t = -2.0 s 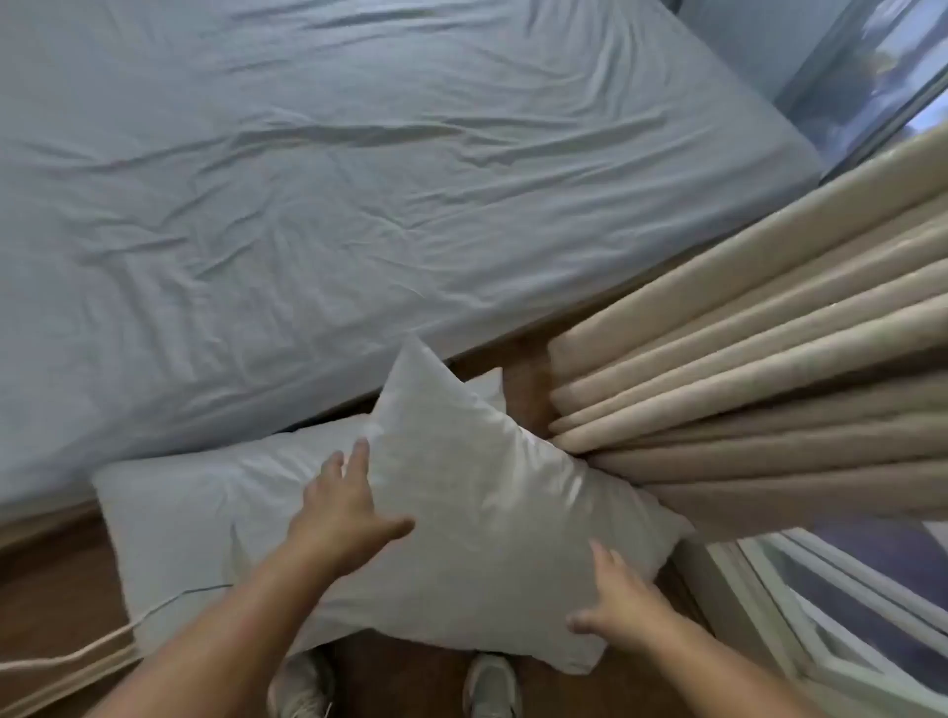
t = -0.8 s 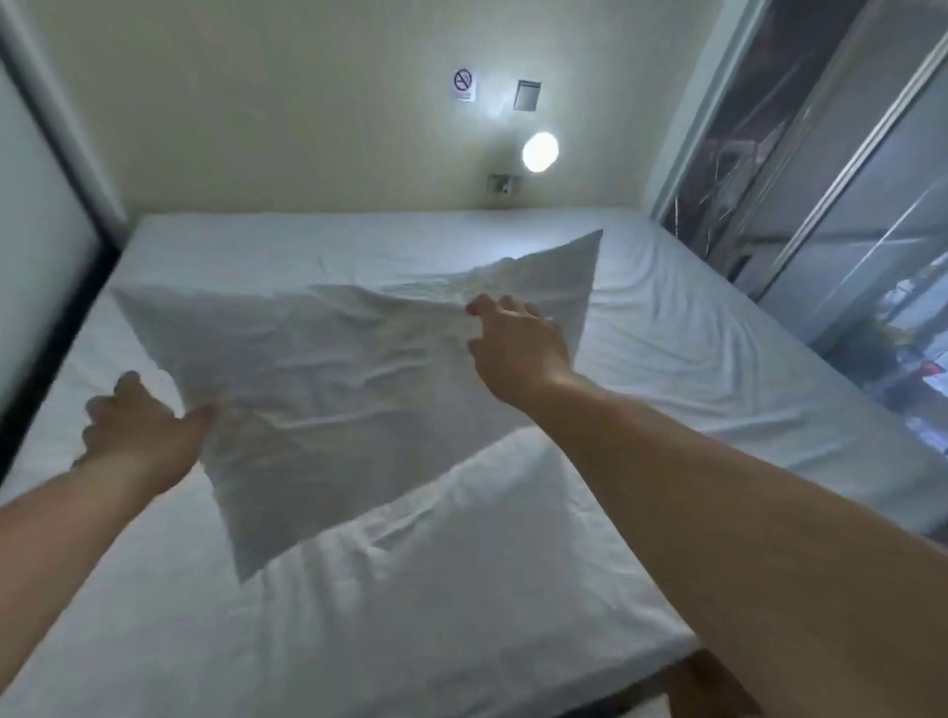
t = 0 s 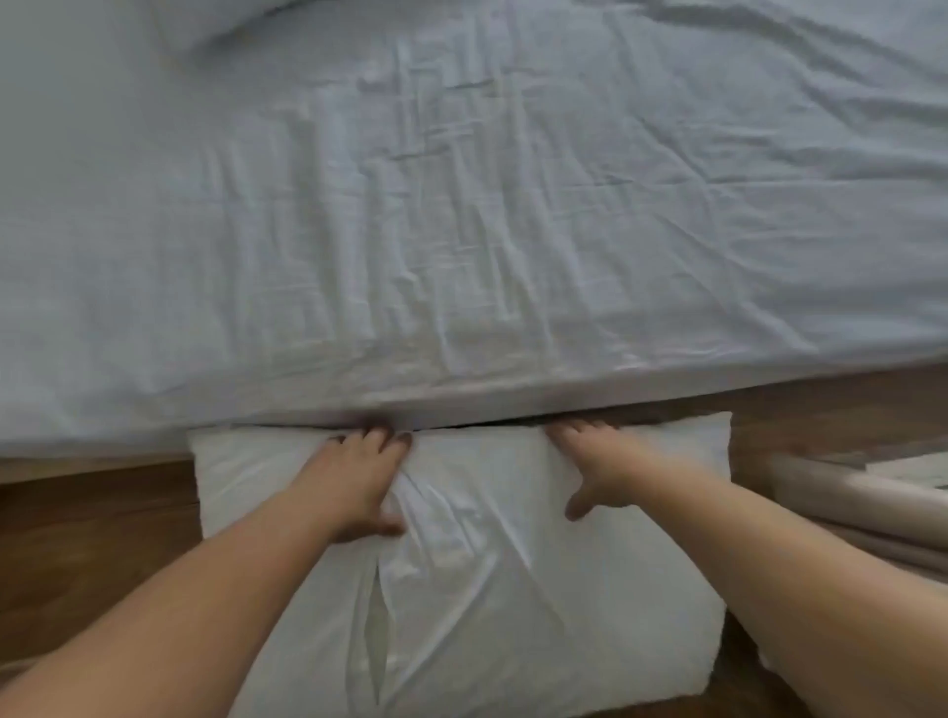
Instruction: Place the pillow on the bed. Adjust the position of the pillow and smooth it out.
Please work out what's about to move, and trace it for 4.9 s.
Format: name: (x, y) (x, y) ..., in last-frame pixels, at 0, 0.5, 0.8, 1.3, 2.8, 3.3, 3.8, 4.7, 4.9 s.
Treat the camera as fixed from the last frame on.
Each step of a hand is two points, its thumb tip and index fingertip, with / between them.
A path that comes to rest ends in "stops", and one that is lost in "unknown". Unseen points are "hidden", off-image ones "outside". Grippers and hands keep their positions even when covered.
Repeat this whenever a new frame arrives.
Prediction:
white pillow with gold logo: (474, 570) (482, 647) outside hidden outside outside outside outside outside
left hand: (409, 521)/(407, 426) (384, 664)/(384, 593) unknown
right hand: (563, 517)/(553, 420) (601, 656)/(595, 604) outside outside outside outside outside outside outside

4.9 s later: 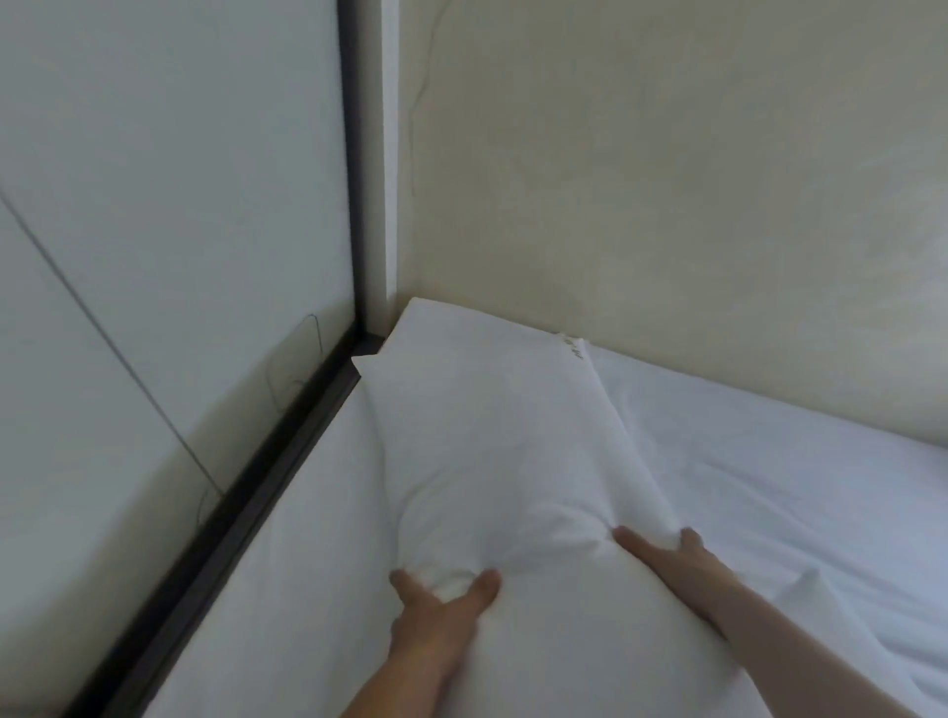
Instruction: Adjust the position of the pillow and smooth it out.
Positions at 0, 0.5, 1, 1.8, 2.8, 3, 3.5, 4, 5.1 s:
white pillow with gold logo: (844, 651) (844, 651) (844, 651) (844, 651) outside hidden hidden hidden hidden
white pillow with gold logo: (533, 548) (486, 498) (474, 507) (468, 513) stops
left hand: (498, 573)/(401, 569) (405, 453)/(345, 417) (376, 568)/(315, 561) (367, 623)/(332, 563) outside outside outside unknown
right hand: (617, 530)/(675, 546) (583, 517)/(623, 538) (583, 533)/(588, 547) (674, 690)/(701, 649) outside outside unknown

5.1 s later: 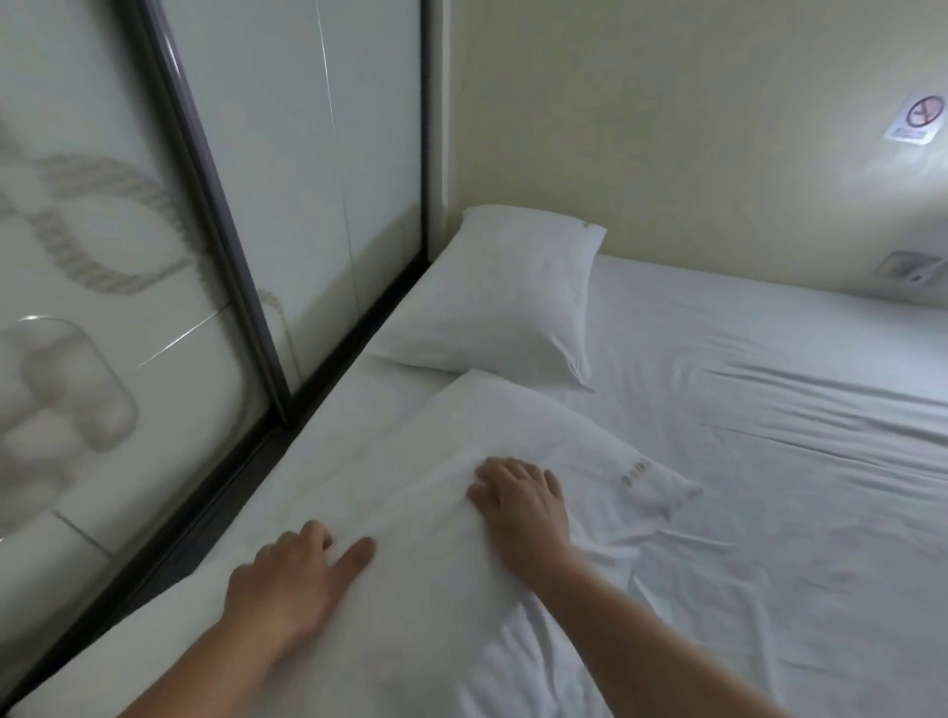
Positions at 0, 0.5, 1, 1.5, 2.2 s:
white pillow with gold logo: (407, 570) (403, 613) (364, 584) (375, 660) outside
left hand: (374, 537)/(327, 561) (335, 563)/(279, 569) (252, 597)/(216, 590) (271, 606)/(233, 589) outside/(276, 640)
right hand: (472, 483)/(477, 467) (532, 529)/(586, 556) (473, 583)/(486, 620) (537, 617)/(573, 625) outside/(358, 701)

